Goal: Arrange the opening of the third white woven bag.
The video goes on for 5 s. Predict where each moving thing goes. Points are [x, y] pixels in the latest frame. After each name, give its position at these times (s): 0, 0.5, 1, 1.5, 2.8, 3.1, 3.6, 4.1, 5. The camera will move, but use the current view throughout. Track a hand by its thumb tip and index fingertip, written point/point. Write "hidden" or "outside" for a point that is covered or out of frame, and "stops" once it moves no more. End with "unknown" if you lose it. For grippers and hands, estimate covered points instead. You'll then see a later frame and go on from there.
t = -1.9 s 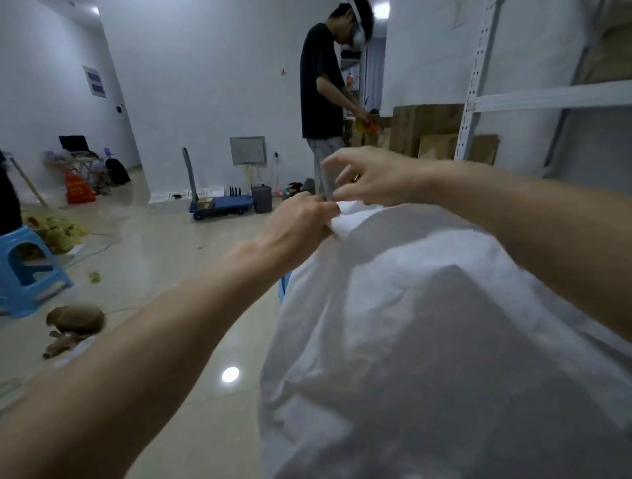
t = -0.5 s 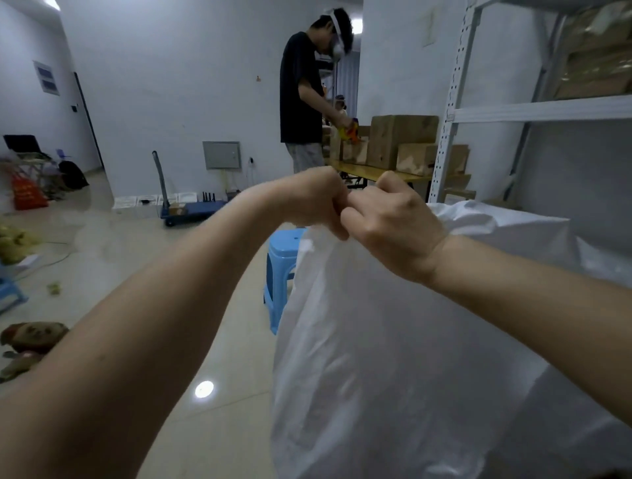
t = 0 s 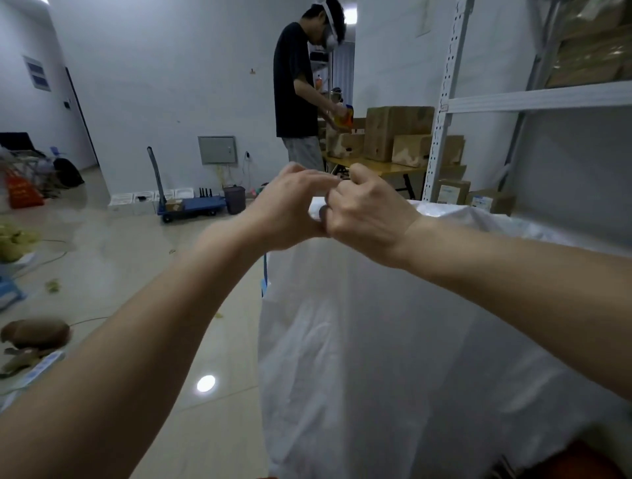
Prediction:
white woven bag with red print: [415, 341] [418, 345] [427, 351] [419, 349] [445, 371] [441, 375] [437, 377] [452, 382] [380, 363]
left hand: [331, 223]/[339, 201] [279, 215]/[298, 207] [276, 224]/[287, 208] [318, 248]/[331, 204] [325, 299]/[319, 298] [256, 256]/[263, 244] [321, 261]/[335, 241] [376, 310]/[374, 311] [249, 284]/[242, 282]
right hand: [344, 201]/[351, 211] [355, 228]/[360, 212] [368, 245]/[382, 204] [409, 214]/[405, 233] [436, 260]/[426, 274] [415, 280]/[407, 300] [407, 307]/[410, 286] [435, 278]/[426, 306] [426, 257]/[428, 271]

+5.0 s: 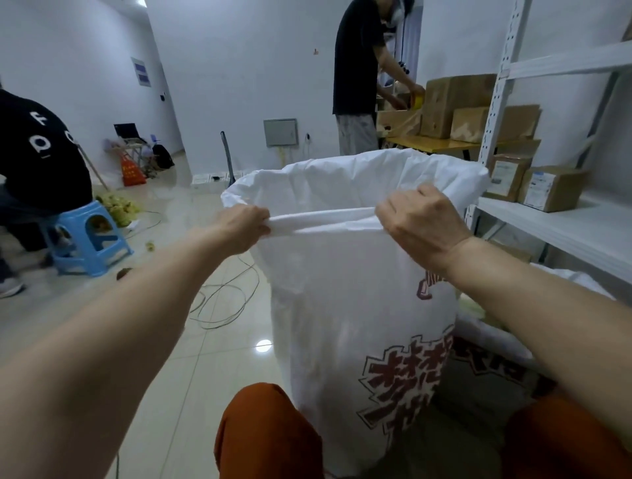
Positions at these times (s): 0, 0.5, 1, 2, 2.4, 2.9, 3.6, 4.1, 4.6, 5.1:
white woven bag with red print: [360, 296] [361, 281] [357, 284] [372, 285] [379, 283] [364, 292] [366, 295] [378, 303] [369, 304] [374, 300]
left hand: [265, 228]/[262, 227] [332, 215]/[328, 214] [324, 219]/[320, 212] [370, 240]/[365, 230] [367, 241]/[379, 241] [364, 258]/[362, 244] [308, 258]/[308, 277] [327, 286]/[315, 268] [315, 296]/[307, 277] [315, 266]/[330, 258]
right hand: [405, 210]/[401, 220] [360, 238]/[367, 200] [359, 257]/[385, 241] [412, 236]/[421, 217] [442, 201]/[451, 205] [445, 219]/[432, 218] [406, 256]/[407, 252] [437, 279]/[441, 266] [385, 288]/[390, 279] [429, 266]/[428, 271]

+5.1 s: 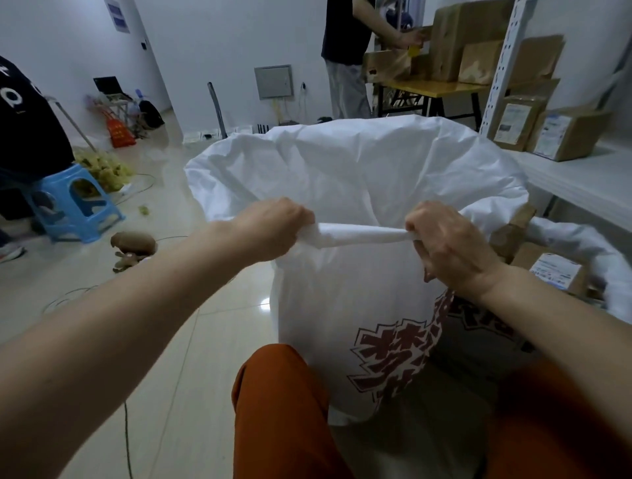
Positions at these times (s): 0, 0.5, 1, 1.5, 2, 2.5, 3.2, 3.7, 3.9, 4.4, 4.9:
white woven bag with red print: [355, 262] [360, 261] [359, 276] [355, 273] [354, 282] [334, 292] [334, 294] [343, 293] [339, 290] [342, 302] [350, 302]
left hand: [291, 226]/[309, 217] [333, 251]/[348, 220] [336, 236]/[344, 227] [248, 244]/[248, 241] [265, 221]/[253, 217] [260, 234]/[255, 233] [230, 214]/[238, 217] [235, 200]/[236, 197] [228, 205]/[233, 212] [257, 198]/[256, 219] [251, 207]/[254, 226]
right hand: [417, 223]/[415, 229] [422, 218]/[425, 239] [373, 240]/[367, 231] [393, 241]/[391, 244] [306, 234]/[312, 210] [324, 226]/[313, 244] [303, 256]/[283, 245] [271, 157]/[265, 148] [272, 145]/[275, 154] [293, 135]/[306, 138] [281, 178]/[284, 185]

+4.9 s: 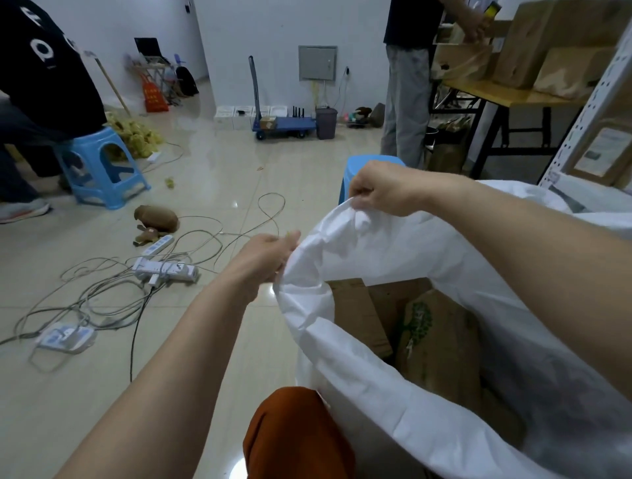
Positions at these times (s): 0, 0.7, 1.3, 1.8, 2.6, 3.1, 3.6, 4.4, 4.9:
white woven bag with red print: [425, 385] [433, 404] [478, 363] [468, 357] [502, 381] [492, 389] [480, 384] [493, 398] [465, 405]
left hand: [308, 235]/[308, 258] [282, 281]/[289, 279] [392, 192]/[380, 209] [418, 176]/[400, 173] [538, 204]/[522, 210] [492, 219]/[462, 219] [472, 234]/[454, 246] [573, 285]/[558, 265] [500, 249]/[483, 247]
right hand: [349, 202]/[351, 212] [408, 226]/[418, 220] [453, 231]/[492, 211] [497, 204]/[488, 214] [531, 250]/[510, 240] [532, 272]/[547, 289] [560, 278]/[554, 280] [551, 275]/[537, 268] [566, 350]/[598, 359]

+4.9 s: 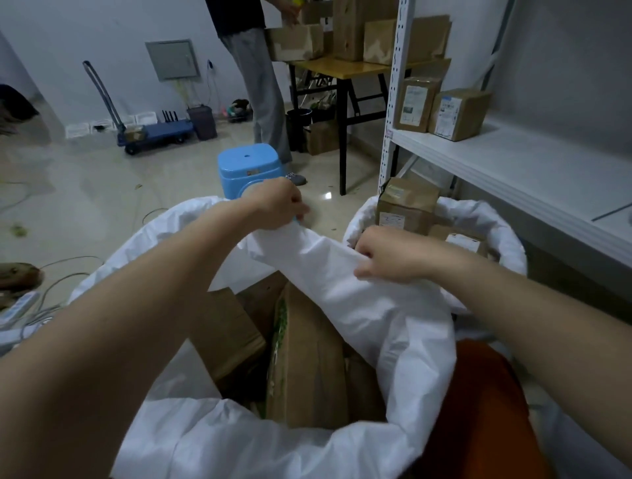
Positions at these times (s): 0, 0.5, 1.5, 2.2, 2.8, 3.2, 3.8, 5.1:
white woven bag with red print: [296, 351] [273, 348] [230, 321] [221, 336] [216, 346] [212, 349] [215, 337] [221, 324]
left hand: [304, 207]/[295, 208] [320, 223]/[304, 229] [188, 284]/[179, 196] [226, 304]/[241, 290] [275, 323]/[267, 317] [265, 324]/[274, 297] [242, 316]/[252, 305] [163, 290]/[194, 298]
right hand: [353, 275]/[372, 273] [336, 239]/[350, 240] [276, 201]/[264, 182] [283, 227]/[293, 223] [301, 242]/[286, 236] [291, 253]/[308, 254] [319, 232]/[312, 239] [291, 294]/[296, 273]

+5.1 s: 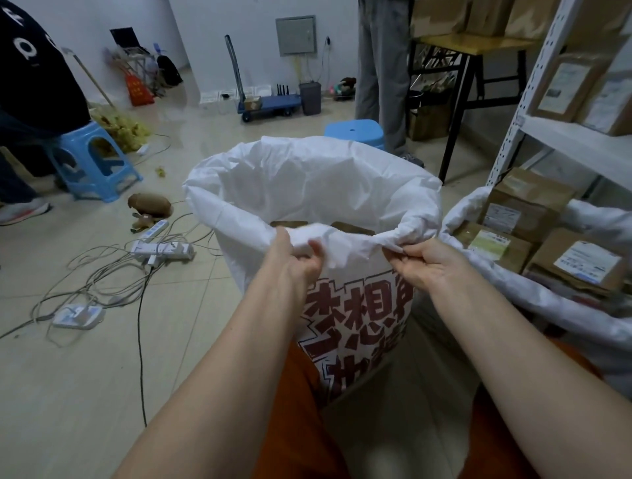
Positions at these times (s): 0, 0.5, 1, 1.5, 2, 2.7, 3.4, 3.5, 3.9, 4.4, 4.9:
white woven bag with red print: [326, 262] [328, 252] [333, 250] [328, 251] [327, 247] [331, 255] [353, 262] [356, 264] [374, 290] [368, 321] [374, 338]
left hand: [289, 220]/[309, 234] [263, 230]/[262, 242] [263, 232]/[273, 217] [302, 262]/[316, 227] [289, 236]/[298, 229] [270, 228]/[275, 219] [243, 250]/[246, 244] [250, 242]/[256, 237] [260, 269]/[274, 263] [236, 296]/[240, 306] [291, 258]/[292, 262]
right hand: [394, 251]/[399, 236] [401, 233]/[398, 224] [351, 248]/[356, 208] [365, 218]/[360, 236] [324, 257]/[330, 235] [358, 251]/[351, 267] [300, 302]/[293, 298] [292, 317]/[287, 314] [302, 217]/[268, 194] [325, 205]/[320, 215] [314, 214]/[312, 213]

